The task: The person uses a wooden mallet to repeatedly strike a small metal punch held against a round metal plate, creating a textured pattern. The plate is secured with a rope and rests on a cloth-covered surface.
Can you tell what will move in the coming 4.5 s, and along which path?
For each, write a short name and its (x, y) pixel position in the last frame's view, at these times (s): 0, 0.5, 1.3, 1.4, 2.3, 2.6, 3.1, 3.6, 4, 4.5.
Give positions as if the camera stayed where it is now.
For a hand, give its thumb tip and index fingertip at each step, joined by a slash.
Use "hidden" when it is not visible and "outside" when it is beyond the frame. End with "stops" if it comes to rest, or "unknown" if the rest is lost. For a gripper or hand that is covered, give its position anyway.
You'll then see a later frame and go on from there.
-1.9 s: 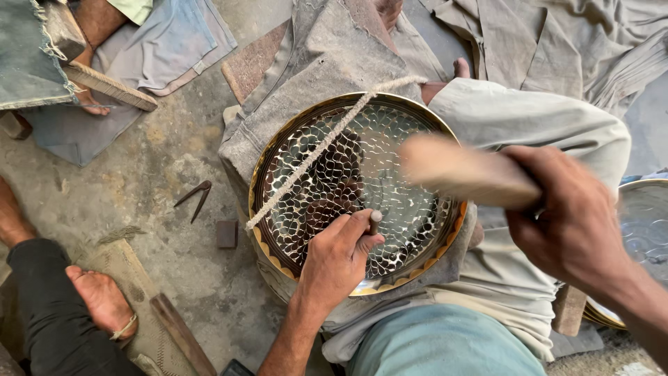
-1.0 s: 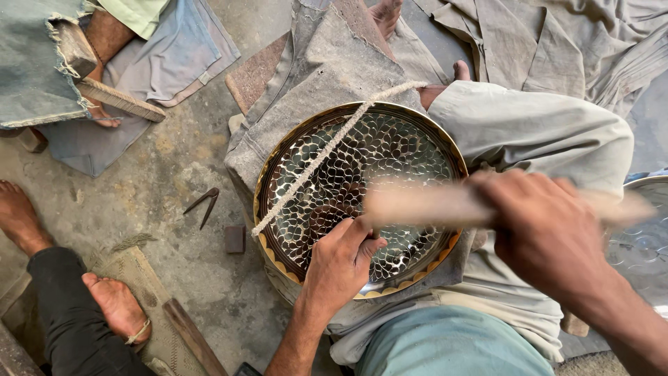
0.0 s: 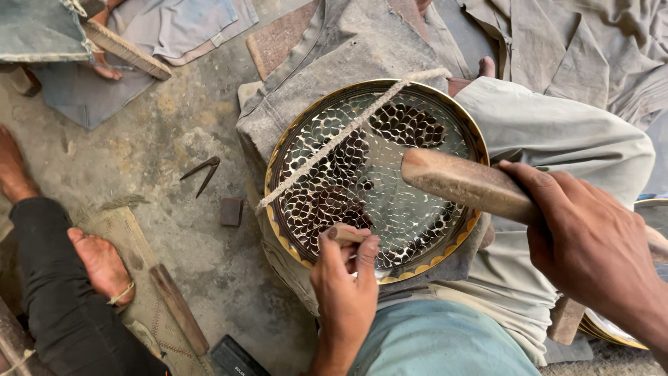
wooden mallet: (517, 198) (463, 179) (461, 198) (473, 195) (494, 181) (495, 186) (487, 167) (489, 161) (471, 163) (478, 166)
small metal punch: (350, 235) (360, 233) hidden hidden (363, 238) (367, 234) (366, 235) (355, 241) (366, 239) (364, 236)
right hand: (533, 217)/(515, 164) (489, 197)/(444, 141) (469, 201)/(434, 150) (469, 195)/(423, 158) (482, 182)/(443, 161) (494, 188)/(460, 156) (491, 179)/(447, 151) (496, 169)/(455, 134) (463, 176)/(431, 145) (486, 166)/(447, 152)

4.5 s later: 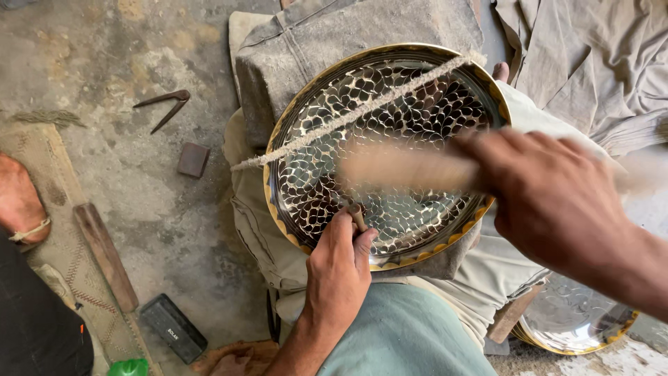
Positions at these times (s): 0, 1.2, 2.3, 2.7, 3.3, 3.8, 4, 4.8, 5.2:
wooden mallet: (496, 170) (493, 166) (491, 191) (523, 121) (601, 166) (568, 186) (554, 162) (531, 155) (559, 139)
small metal punch: (358, 218) (347, 225) (298, 226) (291, 227) (300, 229) (408, 207) (403, 199) stops
left hand: (375, 234)/(356, 213) (366, 236)/(348, 228) (320, 232)/(307, 229) (313, 235)/(305, 242) (323, 234)/(314, 229) (420, 213)/(411, 194) (420, 210)/(408, 192) (422, 209)/(409, 203) (420, 210)/(409, 203)
right hand: (504, 172)/(467, 149) (516, 195)/(493, 132) (508, 204)/(504, 161) (498, 172)/(523, 122) (554, 203)/(581, 167) (577, 209)/(592, 154) (553, 192)/(570, 130) (561, 183)/(538, 132) (528, 184)/(532, 128)

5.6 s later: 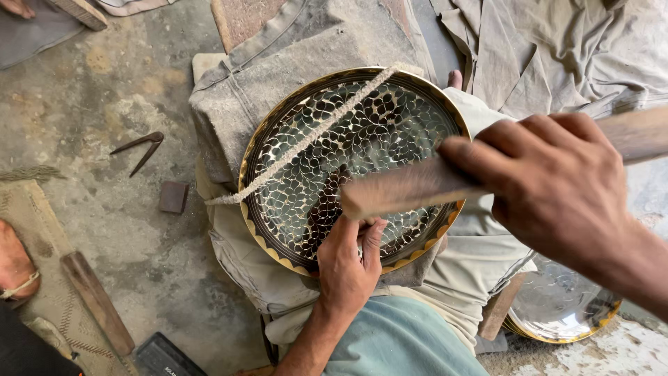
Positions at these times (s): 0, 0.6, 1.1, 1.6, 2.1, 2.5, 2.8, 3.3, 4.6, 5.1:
wooden mallet: (501, 167) (482, 159) (520, 181) (477, 153) (467, 145) (496, 171) (503, 179) (498, 181) (465, 155) (494, 181)
right hand: (496, 175)/(460, 155) (492, 185)/(463, 138) (524, 185)/(499, 154) (496, 191)/(478, 122) (494, 182)/(476, 110) (502, 181)/(465, 138) (515, 185)/(469, 151) (499, 178)/(462, 152) (492, 189)/(470, 123) (498, 194)/(465, 157)

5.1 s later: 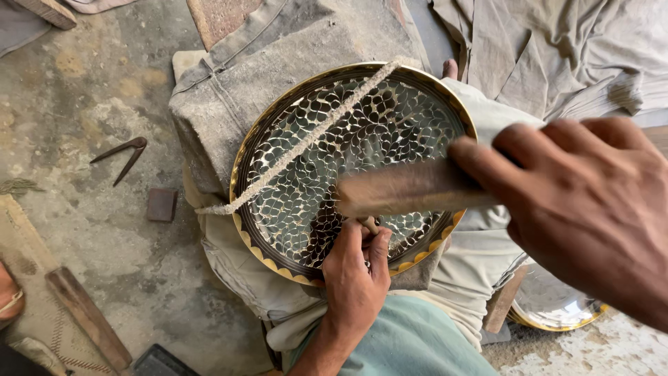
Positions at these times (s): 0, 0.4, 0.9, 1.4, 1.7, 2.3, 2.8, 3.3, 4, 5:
wooden mallet: (501, 178) (477, 180) (494, 197) (479, 140) (469, 133) (510, 168) (507, 201) (520, 219) (539, 245) (518, 176)
small metal punch: (371, 225) (370, 224) (373, 232) (369, 222) (370, 222) (371, 222) (368, 246) (367, 220) (373, 222) (366, 228)
right hand: (505, 192)/(469, 153) (492, 184)/(473, 140) (509, 205)/(471, 162) (487, 178)/(485, 107) (494, 150)/(483, 98) (501, 188)/(461, 143) (493, 212)/(457, 185) (432, 292)/(394, 250) (484, 284)/(466, 226) (541, 202)/(508, 141)

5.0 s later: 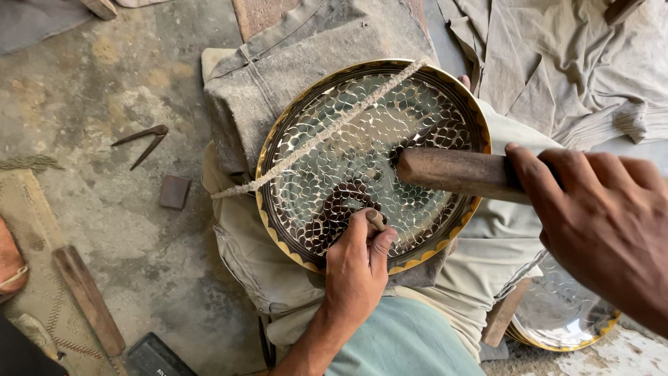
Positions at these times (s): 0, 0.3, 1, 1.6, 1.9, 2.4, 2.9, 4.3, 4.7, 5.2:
wooden mallet: (527, 180) (499, 175) (488, 149) (510, 180) (493, 185) (507, 204) (510, 169) (494, 186) (495, 139) (501, 130)
small metal punch: (377, 221) (377, 219) (377, 218) (379, 220) (379, 217) (355, 217) (374, 220) stops
left hand: (392, 229)/(380, 220) (392, 228)/(381, 225) (390, 228)/(380, 219) (392, 227)/(381, 221) (392, 226)/(382, 220) (376, 224)/(368, 213) (391, 230)/(377, 219) stops
right hand: (547, 206)/(519, 146) (519, 201)/(495, 141) (508, 183)/(496, 133) (518, 184)/(487, 147) (512, 197)/(484, 153) (525, 207)/(493, 162) (523, 182)/(492, 136) (509, 195)/(480, 153) (495, 201)/(507, 138) (503, 187)/(506, 130)

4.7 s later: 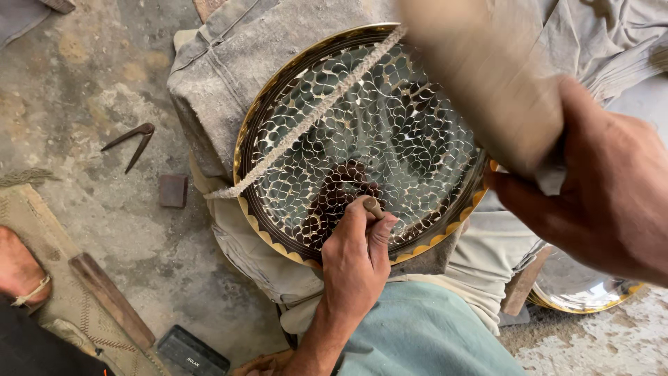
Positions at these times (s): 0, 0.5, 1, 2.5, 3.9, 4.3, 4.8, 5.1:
wooden mallet: (506, 104) (513, 92) (530, 78) (501, 131) (565, 201) (561, 205) (588, 182) (559, 156)
small metal punch: (375, 209) (375, 208) (377, 206) (382, 204) (297, 277) (309, 282) (354, 242) (353, 238)
left hand: (392, 218)/(379, 202) (390, 217)/(377, 205) (392, 217)/(378, 201) (390, 215)/(383, 194) (312, 278)/(297, 263) (316, 283)/(309, 269) (373, 237)/(361, 236) (374, 234)/(367, 237)
right hand: (508, 176)/(520, 101) (517, 159)/(519, 92) (520, 148)/(520, 81) (518, 151)/(507, 101) (532, 196)/(547, 194) (529, 201)/(547, 190) (550, 211)/(574, 163) (534, 154)/(508, 113)

